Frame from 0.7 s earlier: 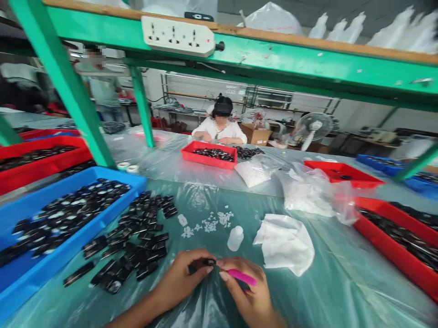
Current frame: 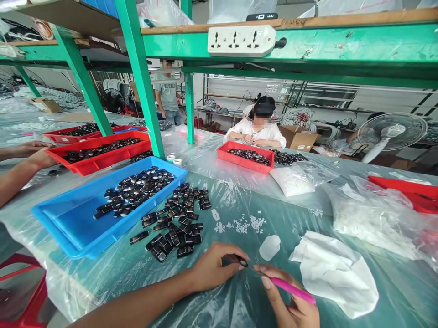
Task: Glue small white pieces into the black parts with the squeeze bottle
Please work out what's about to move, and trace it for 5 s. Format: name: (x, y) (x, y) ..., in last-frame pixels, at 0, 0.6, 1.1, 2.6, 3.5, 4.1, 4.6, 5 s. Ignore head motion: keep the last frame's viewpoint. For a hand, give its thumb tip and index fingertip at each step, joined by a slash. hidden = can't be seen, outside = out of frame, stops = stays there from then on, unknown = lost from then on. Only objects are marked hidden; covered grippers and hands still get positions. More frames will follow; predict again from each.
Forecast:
pink-handled pick tool: (290, 288) (279, 306) (291, 291) (301, 293) (282, 305) (313, 267) (304, 266) (295, 264)
translucent squeeze bottle: (270, 247) (270, 247) (270, 247) (270, 247) (270, 247) (270, 247) (268, 247) (281, 244)
small black plastic part: (236, 261) (235, 260) (235, 260) (235, 262) (237, 261) (237, 260) (237, 264) (239, 269)
left hand: (242, 266)/(251, 263) (243, 264)/(252, 263) (241, 265)/(253, 263) (240, 266)/(252, 262) (242, 267)/(251, 262) (246, 268)/(248, 266) (246, 273)/(249, 270) (246, 279)/(251, 271)
right hand: (265, 280)/(260, 272) (261, 285)/(254, 280) (265, 282)/(259, 275) (273, 282)/(268, 276) (266, 288)/(258, 283) (331, 265)/(316, 248) (268, 250)/(272, 239) (282, 240)/(296, 222)

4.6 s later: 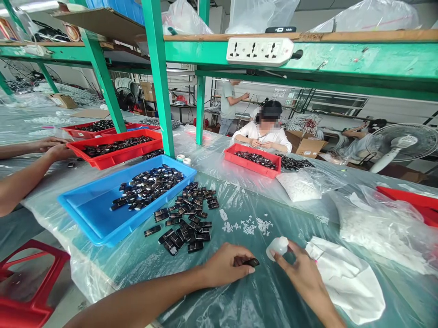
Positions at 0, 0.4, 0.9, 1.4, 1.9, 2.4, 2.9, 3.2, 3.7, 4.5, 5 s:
translucent squeeze bottle: (277, 249) (291, 246) stops
small black plastic part: (248, 261) (249, 267) (252, 271) (248, 256) (246, 247) (243, 244) (239, 238) (240, 239) (245, 247) (244, 252) (250, 252)
left hand: (257, 270)/(259, 268) (257, 276)/(260, 270) (257, 282)/(262, 272) (259, 268)/(259, 264) (254, 253)/(255, 260) (252, 250)/(251, 260) (248, 241)/(248, 249) (248, 243)/(249, 249) (252, 253)/(257, 253) (254, 255)/(261, 252) (251, 242)/(258, 260)
right hand: (277, 252)/(280, 241) (292, 242)/(306, 226) (229, 221)/(227, 221) (250, 223)/(244, 220) (257, 250)/(254, 240) (254, 252)/(250, 241) (262, 243)/(259, 232) (263, 242)/(260, 232) (263, 246)/(257, 240) (259, 250)/(255, 246) (261, 246)/(257, 246)

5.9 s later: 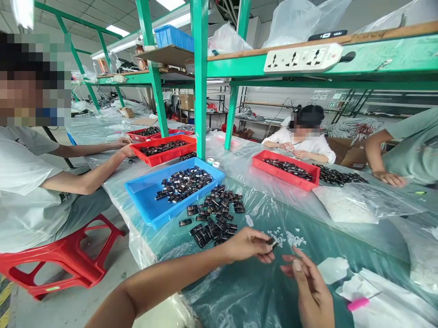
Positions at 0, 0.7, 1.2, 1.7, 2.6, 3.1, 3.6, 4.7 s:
small black plastic part: (272, 244) (221, 189) hidden hidden hidden hidden hidden hidden
small black plastic part: hidden hidden (241, 199) (265, 211) (269, 213) (267, 215) (241, 208) hidden
left hand: (279, 250)/(280, 253) (219, 196)/(225, 192) (245, 201)/(244, 202) (265, 205)/(274, 206) (274, 220)/(269, 211) (271, 221)/(268, 213) (241, 207)/(244, 204) (241, 214)/(245, 209)
right hand: (295, 262)/(292, 250) (310, 278)/(302, 268) (333, 289)/(324, 278) (357, 286)/(349, 279) (334, 273)/(349, 260) (333, 275)/(346, 260) (336, 274)/(350, 260) (339, 273)/(352, 258)

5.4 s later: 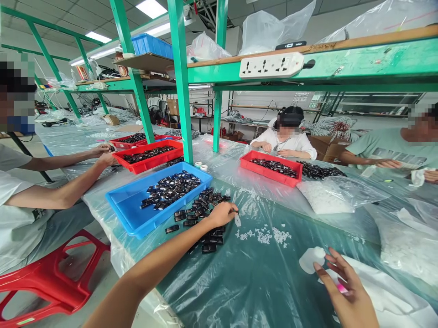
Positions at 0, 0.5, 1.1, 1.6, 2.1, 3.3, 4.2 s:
small black plastic part: (235, 211) (260, 218) (251, 223) hidden hidden hidden hidden
small black plastic part: hidden hidden hidden hidden hidden (219, 210) (231, 223)
left hand: (240, 214)/(240, 212) (262, 214)/(261, 210) (257, 220)/(257, 217) (215, 206)/(218, 203) (228, 206)/(228, 204) (226, 214)/(225, 208) (238, 231)/(236, 227)
right hand: (317, 265)/(330, 249) (316, 266)/(325, 249) (313, 267)/(322, 253) stops

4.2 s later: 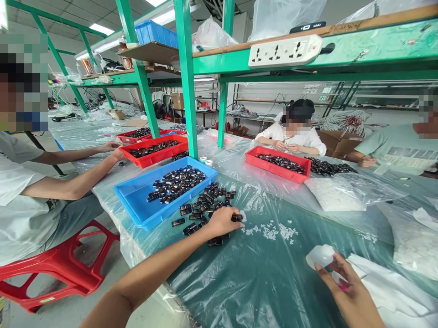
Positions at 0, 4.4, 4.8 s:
small black plastic part: (237, 218) (240, 216) (246, 233)
left hand: (244, 225)/(242, 222) (250, 222)/(247, 218) (258, 242)/(252, 236)

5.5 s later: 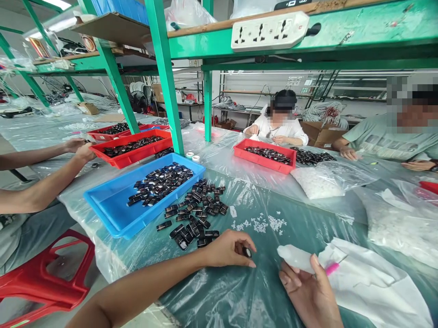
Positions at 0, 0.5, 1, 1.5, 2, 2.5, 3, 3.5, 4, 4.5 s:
translucent squeeze bottle: (297, 258) (283, 261) (281, 265) (282, 267) (281, 270) (282, 268) stops
left hand: (257, 269)/(258, 254) (257, 264)/(261, 253) (257, 271)/(260, 257) (256, 270)/(258, 257) (256, 269)/(253, 256) (257, 268)/(258, 255) (255, 264)/(259, 251) (254, 258)/(265, 250) (256, 264)/(261, 250) (256, 265)/(260, 251)
right hand: (308, 254)/(294, 251) (295, 255)/(281, 252) (287, 261)/(282, 255) (286, 262)/(282, 254) (283, 269)/(281, 259) (283, 269)/(282, 257) stops

